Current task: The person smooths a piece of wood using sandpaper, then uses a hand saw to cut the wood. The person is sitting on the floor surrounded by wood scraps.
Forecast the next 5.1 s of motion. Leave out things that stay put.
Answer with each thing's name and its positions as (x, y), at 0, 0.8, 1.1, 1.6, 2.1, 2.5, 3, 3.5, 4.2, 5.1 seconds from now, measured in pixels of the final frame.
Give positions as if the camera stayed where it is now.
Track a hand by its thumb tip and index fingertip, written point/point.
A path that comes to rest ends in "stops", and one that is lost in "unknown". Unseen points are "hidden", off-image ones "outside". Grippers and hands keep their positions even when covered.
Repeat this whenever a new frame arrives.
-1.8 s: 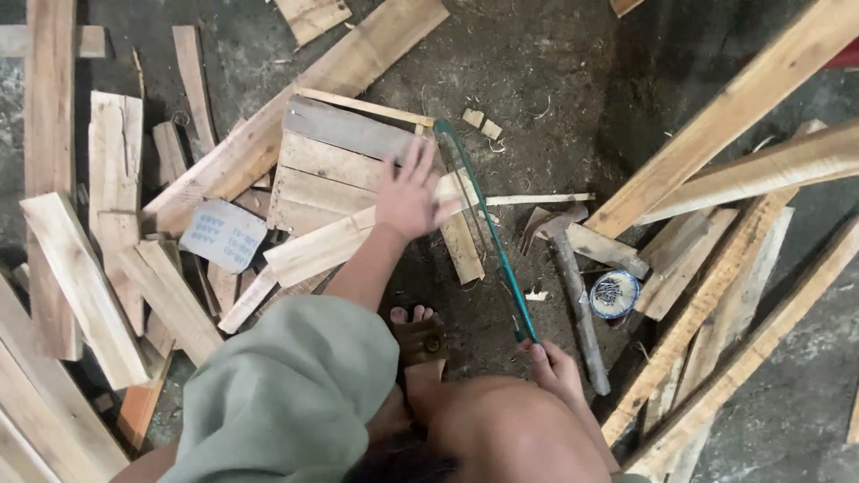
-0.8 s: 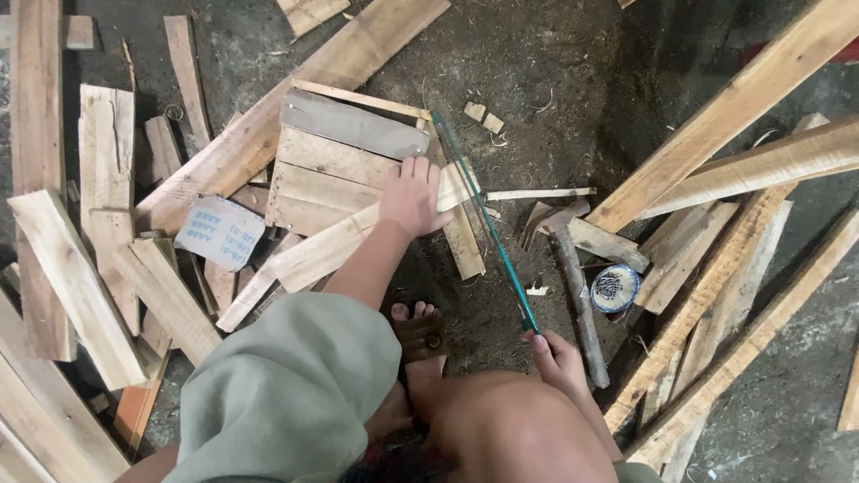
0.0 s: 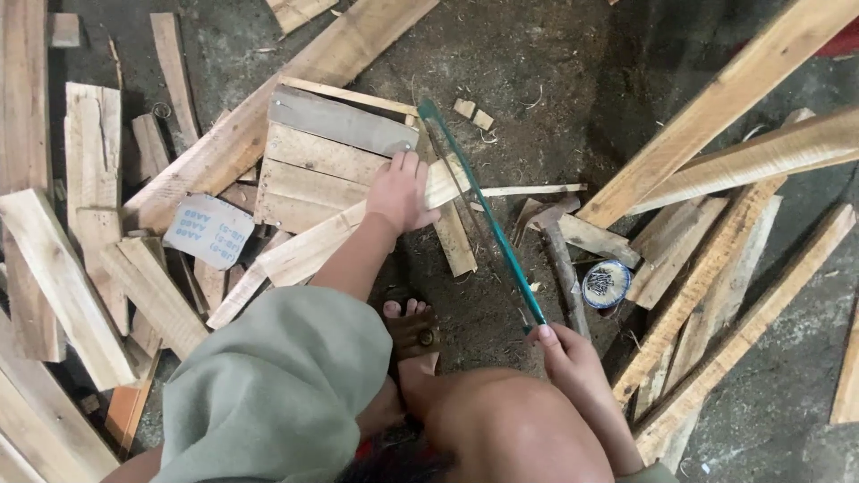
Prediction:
teal hacksaw: (486, 217) (511, 208) (513, 126) (468, 125) (463, 142) (476, 164) (464, 146) (467, 176) (482, 213) (484, 213)
right hand: (541, 327)/(528, 345) (541, 332)/(520, 332) (534, 245)/(503, 252) (503, 229)/(481, 240) (504, 257)/(486, 269) (509, 278)/(491, 290) (495, 274)/(480, 286) (505, 288)/(487, 302) (526, 327)/(509, 337) (529, 330)/(516, 335)

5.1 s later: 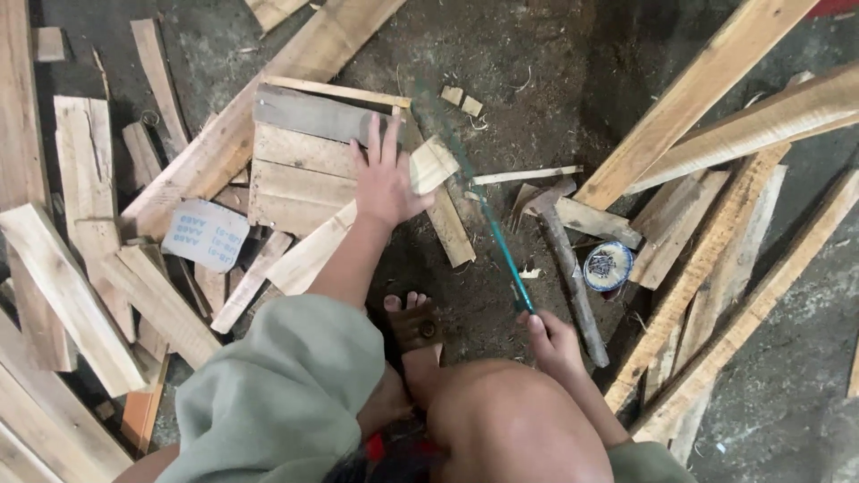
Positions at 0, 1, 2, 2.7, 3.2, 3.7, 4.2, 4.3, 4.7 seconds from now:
teal hacksaw: (481, 201) (480, 147) (439, 120) (460, 144) (484, 156) (502, 156) (499, 205) (493, 200) (490, 187)
left hand: (431, 195)/(404, 153) (363, 187)/(320, 160) (388, 187)/(336, 155) (392, 193)/(344, 155) (402, 195)/(364, 153) (405, 196)/(379, 157) (404, 190)/(382, 159) (404, 191)/(386, 161) (420, 212)/(403, 166)
right hand: (532, 317)/(519, 323) (522, 278)/(500, 283) (503, 235)/(489, 246) (504, 271)/(486, 281) (511, 277)/(487, 288) (512, 282)/(485, 285) (514, 316)/(492, 318) (510, 313)/(490, 316) (515, 303)/(496, 310)

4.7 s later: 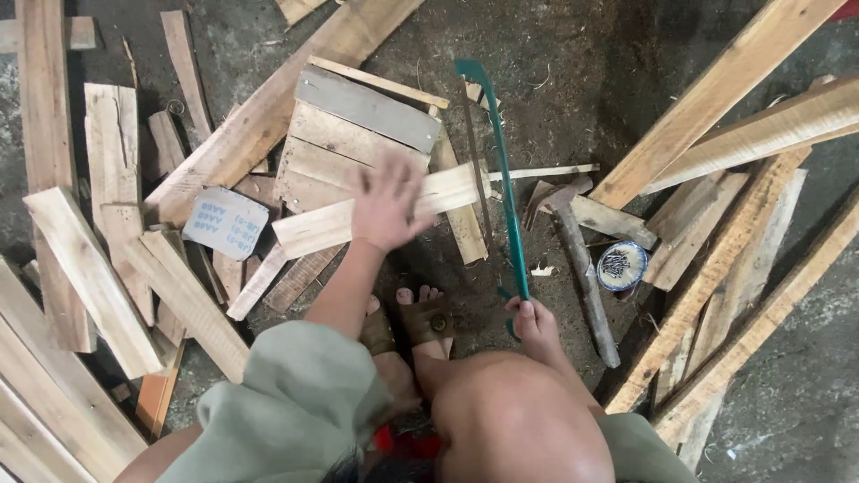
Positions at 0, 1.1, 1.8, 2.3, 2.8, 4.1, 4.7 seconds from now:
teal hacksaw: (503, 185) (482, 161) (486, 189) (506, 196) stops
left hand: (433, 206)/(419, 161) (438, 210)/(435, 171) (436, 203)/(428, 167) (439, 211)/(438, 173) (437, 214)/(440, 176) stops
right hand: (525, 301)/(506, 308) (532, 282)/(519, 290) (545, 289)/(535, 297) (556, 305)/(539, 314) (544, 310)/(532, 329) (533, 320)/(516, 342) (533, 319)/(519, 337)

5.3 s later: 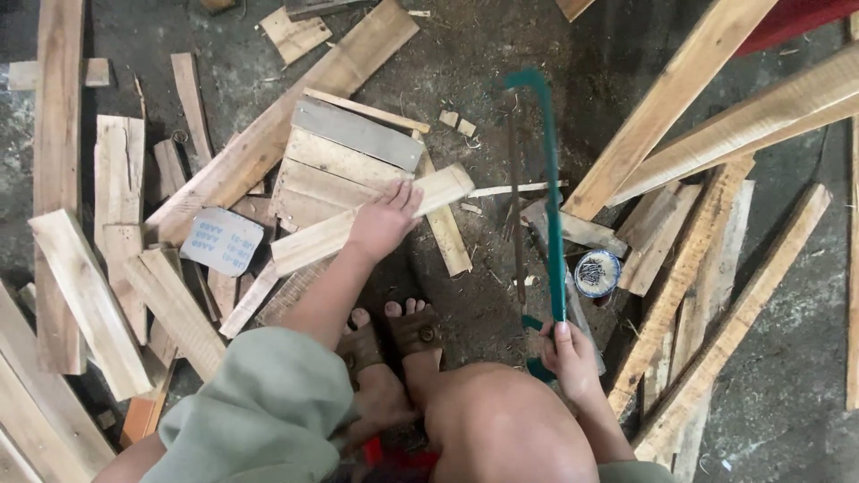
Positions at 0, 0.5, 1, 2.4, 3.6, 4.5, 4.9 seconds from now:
teal hacksaw: (550, 208) (522, 178) (484, 138) (466, 141) (470, 206) (477, 212) (472, 205)
left hand: (418, 220)/(420, 191) (407, 197)/(402, 179) (395, 179)/(370, 146) (390, 181)/(369, 147) (427, 218)/(415, 167) stops
right hand: (559, 323)/(540, 338) (539, 300)/(516, 310) (497, 250)/(479, 264) (482, 255)/(466, 270) (504, 314)/(498, 323) (507, 312)/(499, 341) (504, 309)/(498, 336)

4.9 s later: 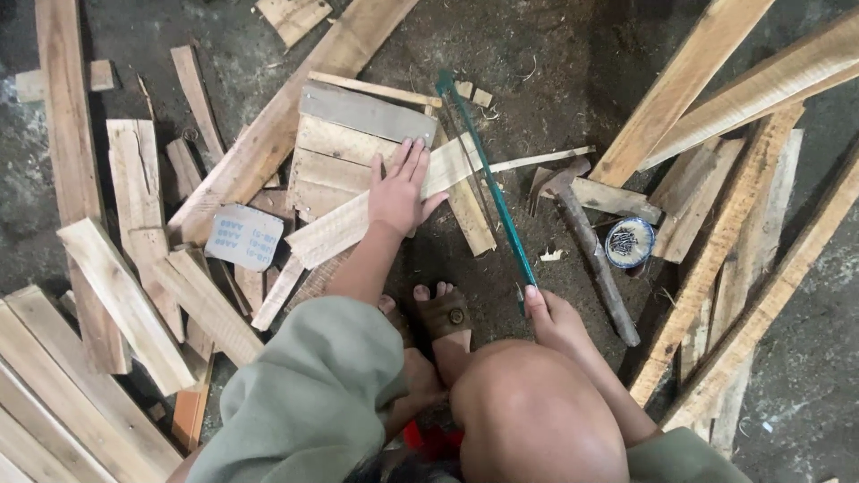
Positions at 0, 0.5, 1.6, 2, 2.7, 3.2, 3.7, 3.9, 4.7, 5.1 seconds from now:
teal hacksaw: (490, 184) (502, 206) (502, 200) (507, 205) (495, 105) (490, 111) (490, 127) (496, 138) (494, 176) (491, 164)
right hand: (531, 290)/(525, 317) (530, 319)/(513, 338) (524, 312)/(509, 321) (537, 321)/(523, 326) (523, 216)/(504, 236) (517, 219)/(501, 238) (516, 247)/(502, 264) (516, 254)/(501, 272) (526, 284)/(512, 307) (532, 264)/(522, 294)

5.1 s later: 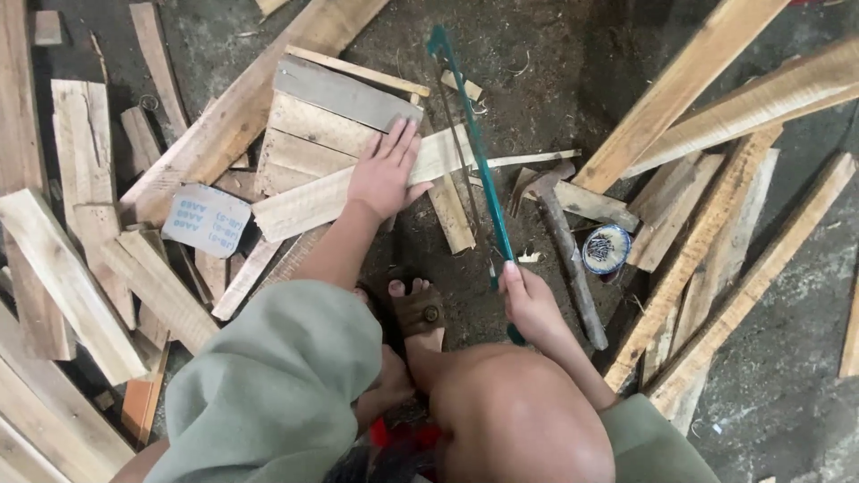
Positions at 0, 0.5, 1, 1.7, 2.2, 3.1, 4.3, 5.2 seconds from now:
teal hacksaw: (478, 158) (466, 146) (474, 145) (558, 131) (522, 128) (463, 101) (474, 128) (461, 126)
left hand: (431, 189)/(419, 137) (431, 180)/(412, 127) (431, 185)/(411, 125) (421, 164)/(406, 158) (410, 158)/(399, 120) (411, 158)/(396, 120) (408, 154)/(396, 124) (424, 177)/(404, 134)
right hand: (513, 265)/(500, 294) (505, 255)/(500, 281) (515, 258)/(503, 272) (547, 276)/(523, 282) (527, 265)/(506, 272) (497, 224)/(488, 244) (510, 251)/(495, 268) (502, 246)/(492, 270)

